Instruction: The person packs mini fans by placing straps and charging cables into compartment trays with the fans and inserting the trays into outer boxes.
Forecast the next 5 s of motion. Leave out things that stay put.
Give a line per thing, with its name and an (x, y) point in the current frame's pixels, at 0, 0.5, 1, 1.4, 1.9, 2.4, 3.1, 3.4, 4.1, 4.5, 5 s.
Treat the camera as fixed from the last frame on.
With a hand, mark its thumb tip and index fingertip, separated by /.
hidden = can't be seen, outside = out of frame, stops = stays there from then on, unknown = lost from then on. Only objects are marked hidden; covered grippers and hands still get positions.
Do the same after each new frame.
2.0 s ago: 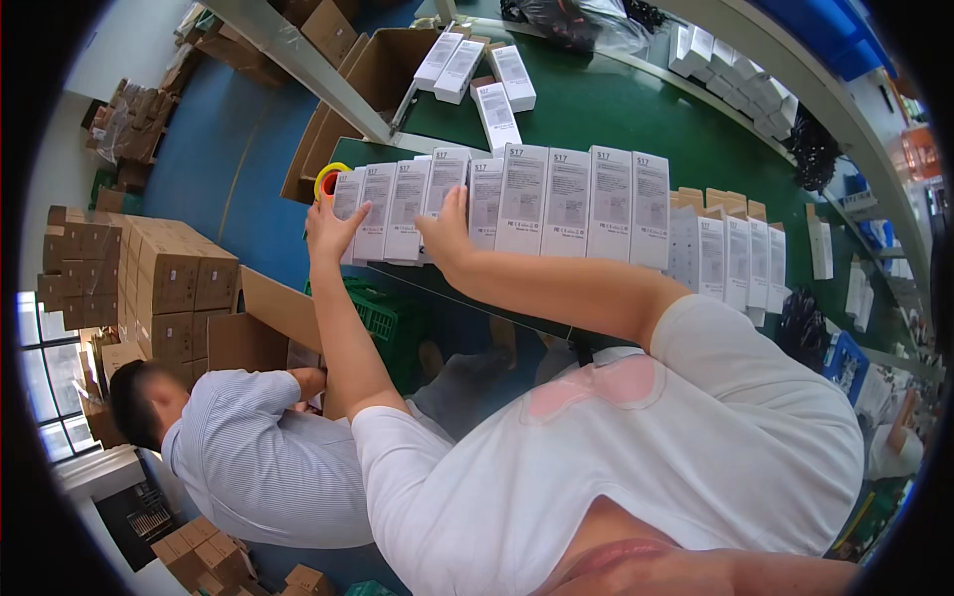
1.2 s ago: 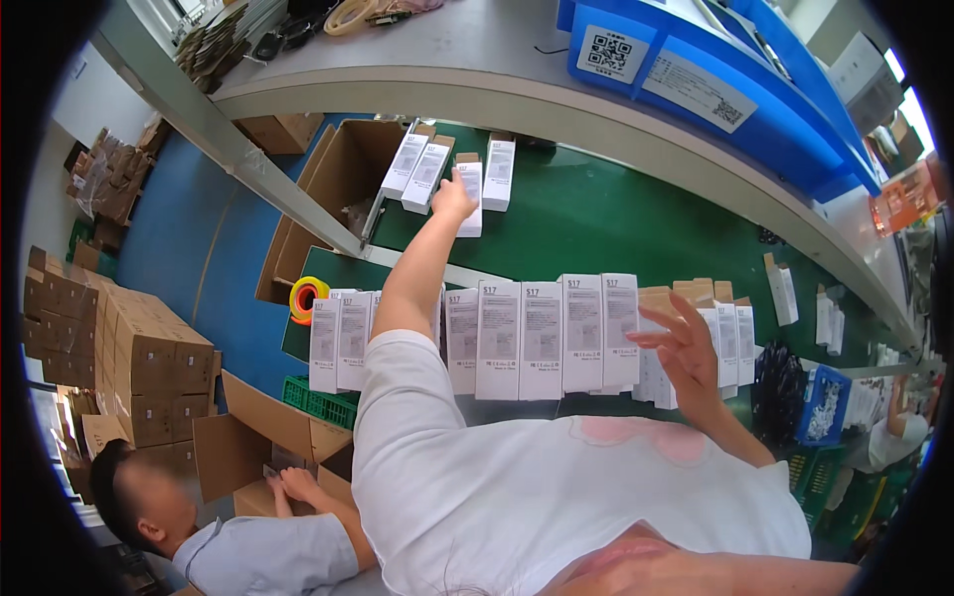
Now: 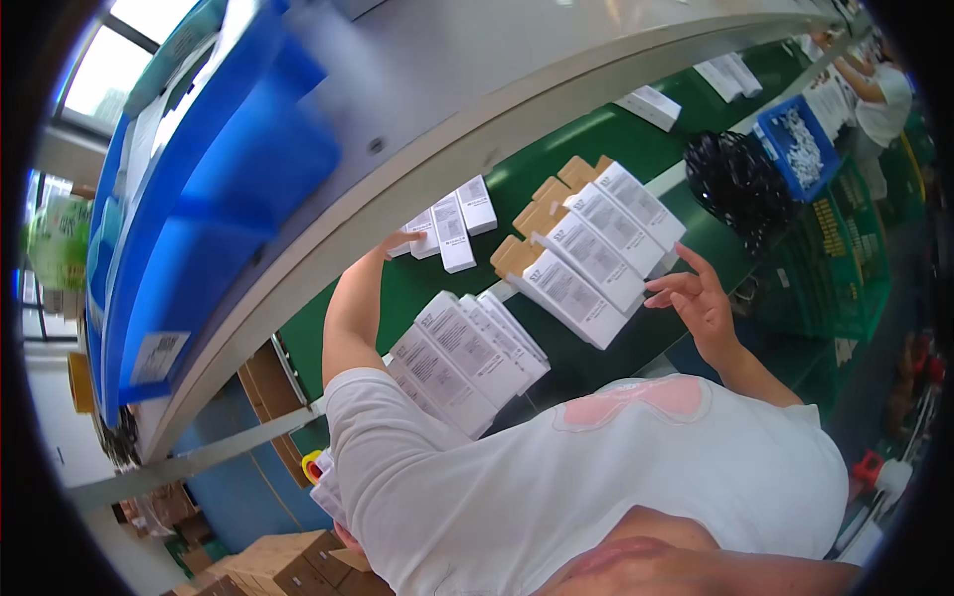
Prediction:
white open-top fan box: (398, 241) hidden hidden hidden hidden hidden (734, 92) (794, 165) (676, 325) (680, 327) (711, 266)
white open-top fan box: (422, 234) (517, 159) hidden hidden hidden hidden (733, 114) (793, 187) (686, 292) (690, 296) (722, 238)
white open-top fan box: (452, 234) (551, 169) (595, 158) (564, 159) hidden hidden (745, 128) (806, 201) (705, 267) (706, 268) (734, 216)
white open-top fan box: (477, 206) (618, 132) (659, 147) (635, 123) hidden hidden (787, 126) (846, 203) (741, 251) (732, 244) (750, 198)
white open-top fan box: (648, 104) (648, 104) (648, 104) (648, 104) hidden hidden (801, 155) (865, 237) (747, 231) (737, 218) (763, 173)
left hand: (427, 238)/(381, 198) (519, 163)/(472, 122) (576, 156)/(554, 143) (557, 160)/(534, 162) (471, 186)/(441, 202) (514, 173)/(469, 180) (694, 117)/(647, 86) (774, 175)/(735, 129) (673, 319)/(614, 338) (656, 320)/(618, 329) (669, 290)/(635, 303)
right hand: (678, 298)/(677, 250) (743, 258)/(746, 230) (621, 182)/(620, 182) (602, 140)/(588, 122) (600, 131)/(612, 110) (603, 113)/(595, 119) (794, 167)/(793, 149) (852, 253)/(854, 224) (723, 259)/(701, 229) (712, 214)/(692, 203) (723, 148)/(722, 149)

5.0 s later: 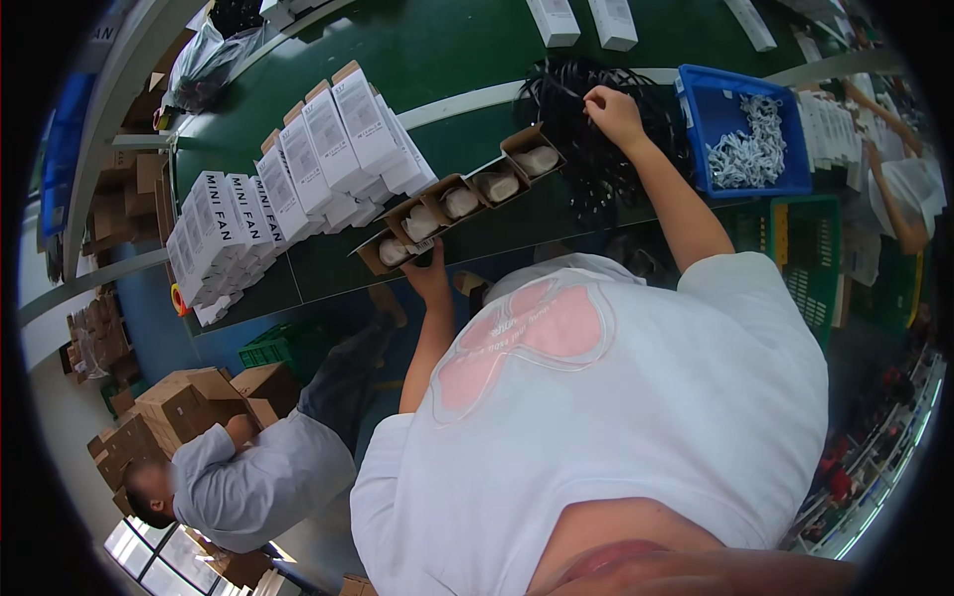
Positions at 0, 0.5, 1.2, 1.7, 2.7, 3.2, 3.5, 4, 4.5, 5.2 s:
white open-top fan box: (386, 253) (386, 253) (386, 253) (386, 253) (386, 253) (386, 253) (386, 253) (386, 253) (386, 253) (413, 217)
black strap: (574, 95) (731, 35) (784, 102) (647, 162) (640, 154) (564, 169) (546, 229) (466, 234) (430, 242) (399, 233)
coiled white charging cable: hidden hidden hidden (699, 139) (703, 102) (584, 201) (573, 262) (459, 263) (419, 263) (384, 240)
left hand: (440, 237)/(406, 237) (394, 231)/(338, 228) (695, 132)/(684, 144) (674, 162)/(663, 161) (649, 170)/(648, 128) (535, 180)/(545, 188) (521, 217)/(512, 218) (490, 260)/(479, 264) (453, 275)/(456, 270) (405, 222)/(410, 193)
right hand: (589, 101)/(589, 103) (807, 33)/(791, 22) (855, 110)/(847, 98) (698, 133)/(701, 133) (711, 108)/(708, 108) (607, 184)/(592, 174) (572, 251)/(555, 250) (469, 247)/(465, 234) (430, 241)/(423, 236) (406, 223)/(397, 211)

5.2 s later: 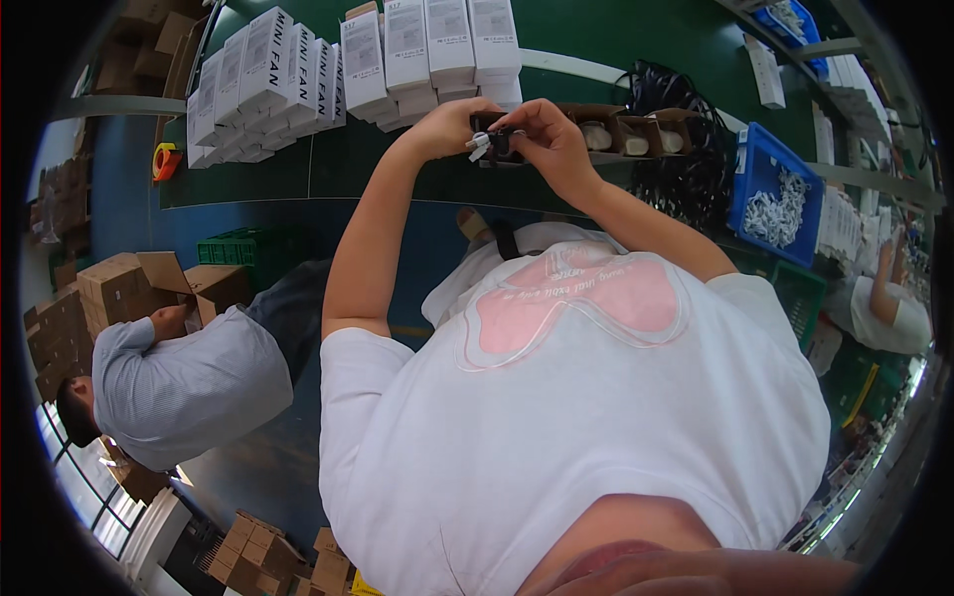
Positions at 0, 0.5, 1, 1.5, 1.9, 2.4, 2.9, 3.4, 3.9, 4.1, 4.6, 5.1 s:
black strap: hidden hidden hidden (710, 118) (731, 109) (860, 131) (838, 157) (773, 202) (754, 184) (747, 189) (702, 205) (618, 178)
coiled white charging cable: hidden hidden hidden hidden hidden hidden hidden (757, 171) (765, 154) (766, 203) (696, 234) (627, 166)
left hand: (485, 142)/(500, 118) (481, 145)/(502, 122) (493, 148)/(505, 127) (444, 154)/(444, 126) (569, 137)/(581, 113) (840, 126)/(839, 126) (821, 116)/(811, 134) (779, 189)/(777, 196) (763, 166)/(764, 147) (746, 175)/(736, 171) (672, 190)/(665, 186) (608, 169)/(617, 185)
right hand: (511, 138)/(509, 122) (517, 161)/(502, 149) (512, 175)/(507, 167) (722, 128)/(722, 121) (744, 114)/(742, 112) (908, 172)/(902, 163) (863, 180)/(862, 171) (754, 174)/(755, 172) (774, 173)/(777, 153) (750, 191)/(750, 181) (708, 213)/(704, 198) (638, 173)/(639, 166)

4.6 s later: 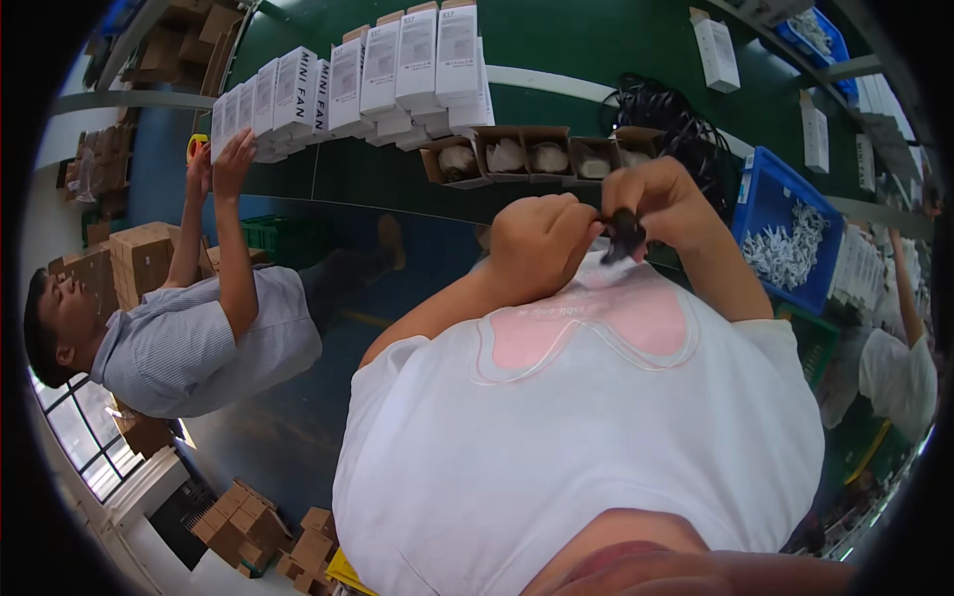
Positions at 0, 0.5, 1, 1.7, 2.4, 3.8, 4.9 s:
black strap: (623, 231) (528, 201) (506, 158) hidden hidden hidden hidden
coiled white charging cable: (613, 264) (539, 188) hidden hidden hidden hidden hidden
black strap: hidden hidden hidden hidden hidden (734, 136) (774, 136)
left hand: (595, 213)/(586, 209) (516, 192)/(537, 207) (494, 151)/(498, 136) (484, 142)/(488, 132) (485, 145)/(488, 134) (544, 191)/(557, 170) (726, 115)/(725, 115)
right hand: (623, 240)/(619, 222) (547, 196)/(546, 188) (511, 174)/(509, 165) (522, 185)/(511, 177) (526, 167)/(507, 160) (734, 127)/(731, 129) (814, 155)/(806, 147)

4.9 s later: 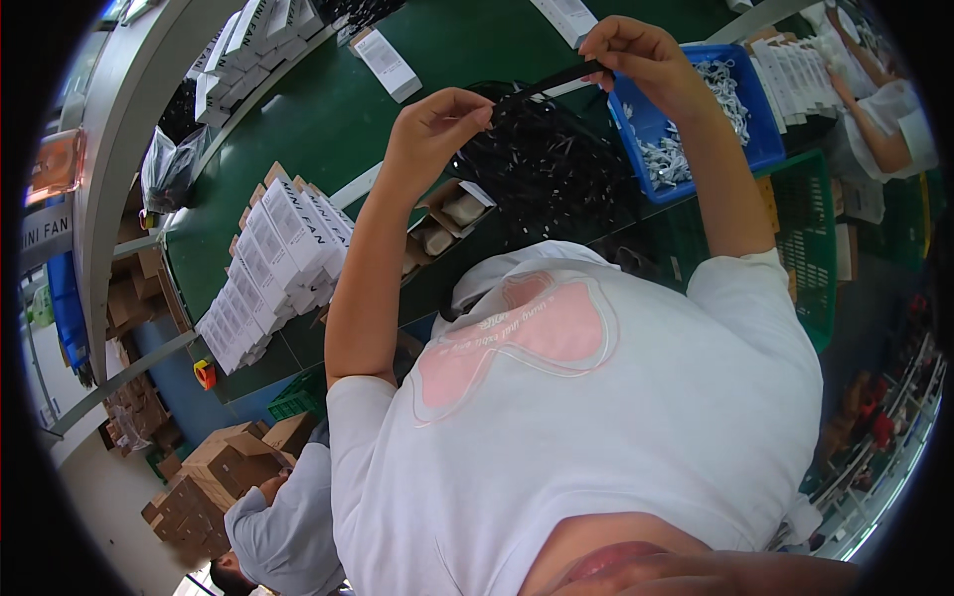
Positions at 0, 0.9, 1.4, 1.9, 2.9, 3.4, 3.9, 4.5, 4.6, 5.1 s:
black strap: (549, 82) (621, 82) (612, 275) (528, 265) (493, 310) (401, 285) (398, 303) (410, 267) (408, 263) hidden
coiled white charging cable: hidden hidden (625, 107) (621, 81) (505, 328) (398, 315) (401, 326) hidden hidden hidden
left hand: (486, 114)/(490, 110) (576, 74)/(574, 69) (607, 272)/(567, 274) (522, 228)/(527, 244) (472, 295)/(458, 298) (401, 292)/(399, 294) (378, 302)/(400, 302) (409, 249)/(402, 231) (404, 244)/(399, 228) (391, 245)/(391, 232)
right hand: (607, 56)/(592, 55) (830, 35)/(798, 27) (622, 105)/(629, 109) (635, 88)/(633, 88) (474, 288)/(464, 284) (401, 287)/(402, 284) (405, 298)/(396, 299) (420, 267)/(411, 262) (420, 260)/(410, 254) (418, 283)/(425, 271)

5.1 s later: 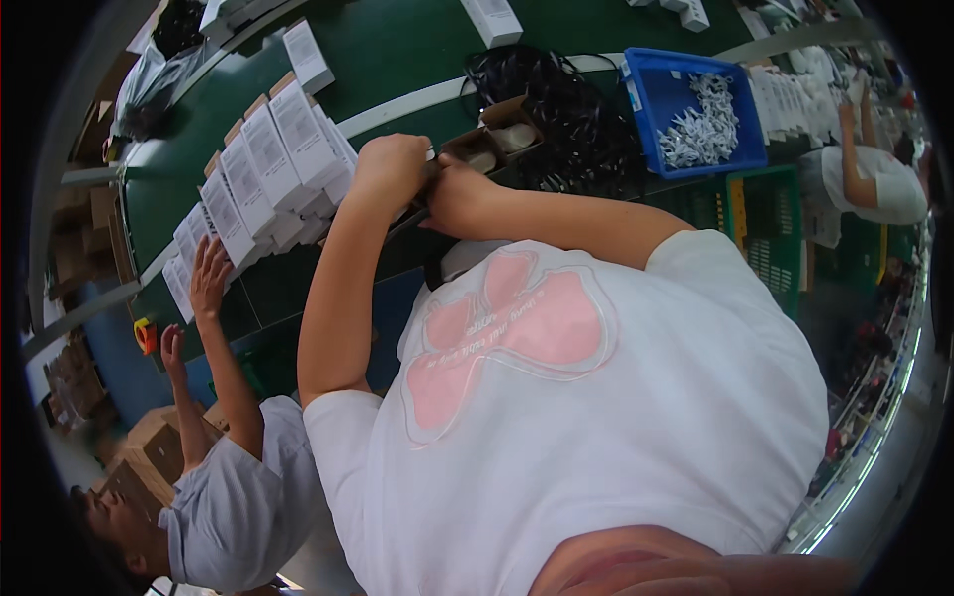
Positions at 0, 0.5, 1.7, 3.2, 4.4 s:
black strap: hidden (512, 116) (758, 50) (603, 121) (511, 113)
coiled white charging cable: hidden hidden (658, 125) (585, 148) (490, 126)
left hand: (416, 168)/(417, 156) (526, 114)/(527, 97) (750, 11)/(739, 10) (605, 147)/(587, 152) (540, 176)/(531, 181)
right hand: (435, 217)/(443, 205) (667, 139)/(664, 131) (659, 126)/(662, 128) (654, 135)/(646, 118) (528, 111)/(525, 105)

